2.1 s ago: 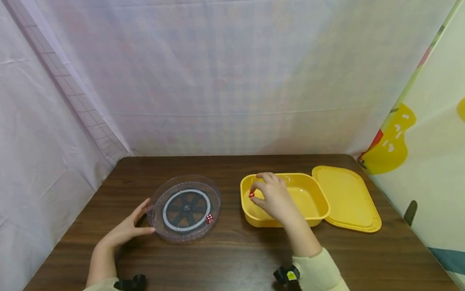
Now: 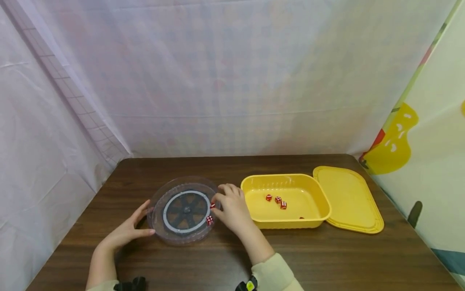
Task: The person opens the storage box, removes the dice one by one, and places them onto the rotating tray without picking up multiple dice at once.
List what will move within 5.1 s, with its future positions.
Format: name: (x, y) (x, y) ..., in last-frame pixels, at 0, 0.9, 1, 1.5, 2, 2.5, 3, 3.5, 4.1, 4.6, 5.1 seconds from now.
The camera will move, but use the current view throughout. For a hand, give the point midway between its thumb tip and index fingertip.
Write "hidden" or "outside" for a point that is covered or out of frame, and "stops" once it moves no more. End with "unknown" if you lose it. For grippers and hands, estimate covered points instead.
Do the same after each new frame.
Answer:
right hand: (219, 205) (219, 206) (220, 206) (223, 203) (230, 201) (237, 199) (247, 198) (256, 194) (266, 194) (272, 194) (273, 195)

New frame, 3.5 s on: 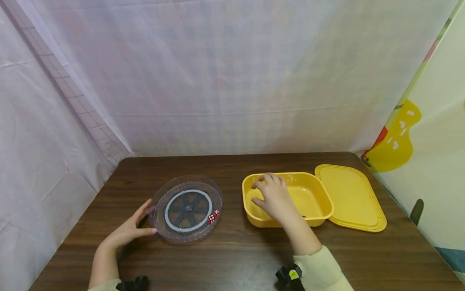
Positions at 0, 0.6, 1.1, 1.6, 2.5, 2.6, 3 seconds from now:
right hand: (258, 193) (267, 192) (274, 193) (275, 194) (276, 197) (276, 198) (278, 201)

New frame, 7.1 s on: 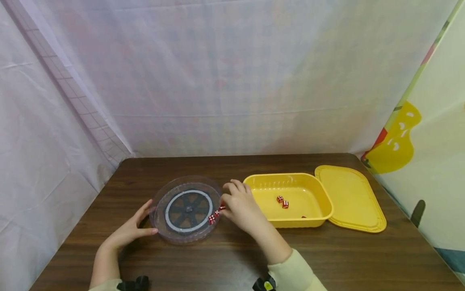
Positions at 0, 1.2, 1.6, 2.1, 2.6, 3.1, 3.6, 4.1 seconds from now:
red die with white dots: (222, 208) (207, 216) (205, 219) (201, 228) stops
right hand: (227, 207) (212, 216) (210, 219) (210, 217) (212, 216) (216, 214) (222, 210) (230, 204)

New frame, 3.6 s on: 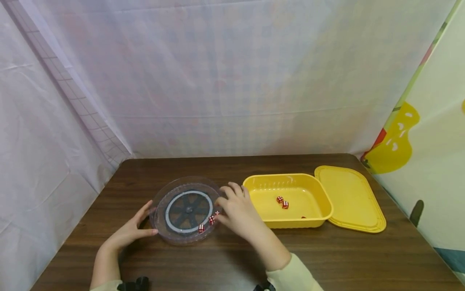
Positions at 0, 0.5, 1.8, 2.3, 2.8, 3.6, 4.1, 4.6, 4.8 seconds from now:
right hand: (223, 210) (230, 204) (253, 200) (263, 198) (274, 197) (283, 197) (286, 199) (288, 202) (288, 203)

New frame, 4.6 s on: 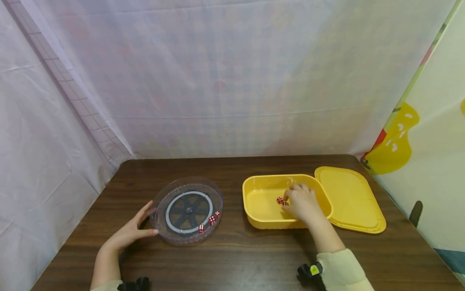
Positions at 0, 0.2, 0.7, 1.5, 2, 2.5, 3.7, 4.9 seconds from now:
red die with white dots: (286, 204) (286, 204) (286, 204) (286, 204) (289, 205) (288, 204) (280, 195) (255, 198)
right hand: (288, 203) (288, 203) (289, 205) (290, 204) (292, 208) (291, 206) (282, 199) (259, 202)

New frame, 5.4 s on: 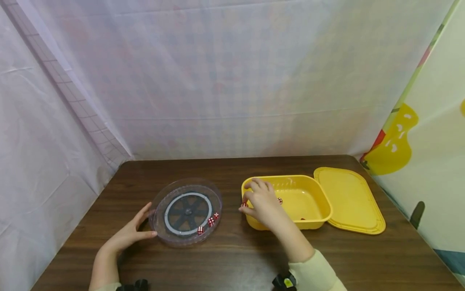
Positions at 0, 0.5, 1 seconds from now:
red die with white dots: (244, 205) (234, 206) (222, 208)
right hand: (249, 206) (239, 206) (227, 207)

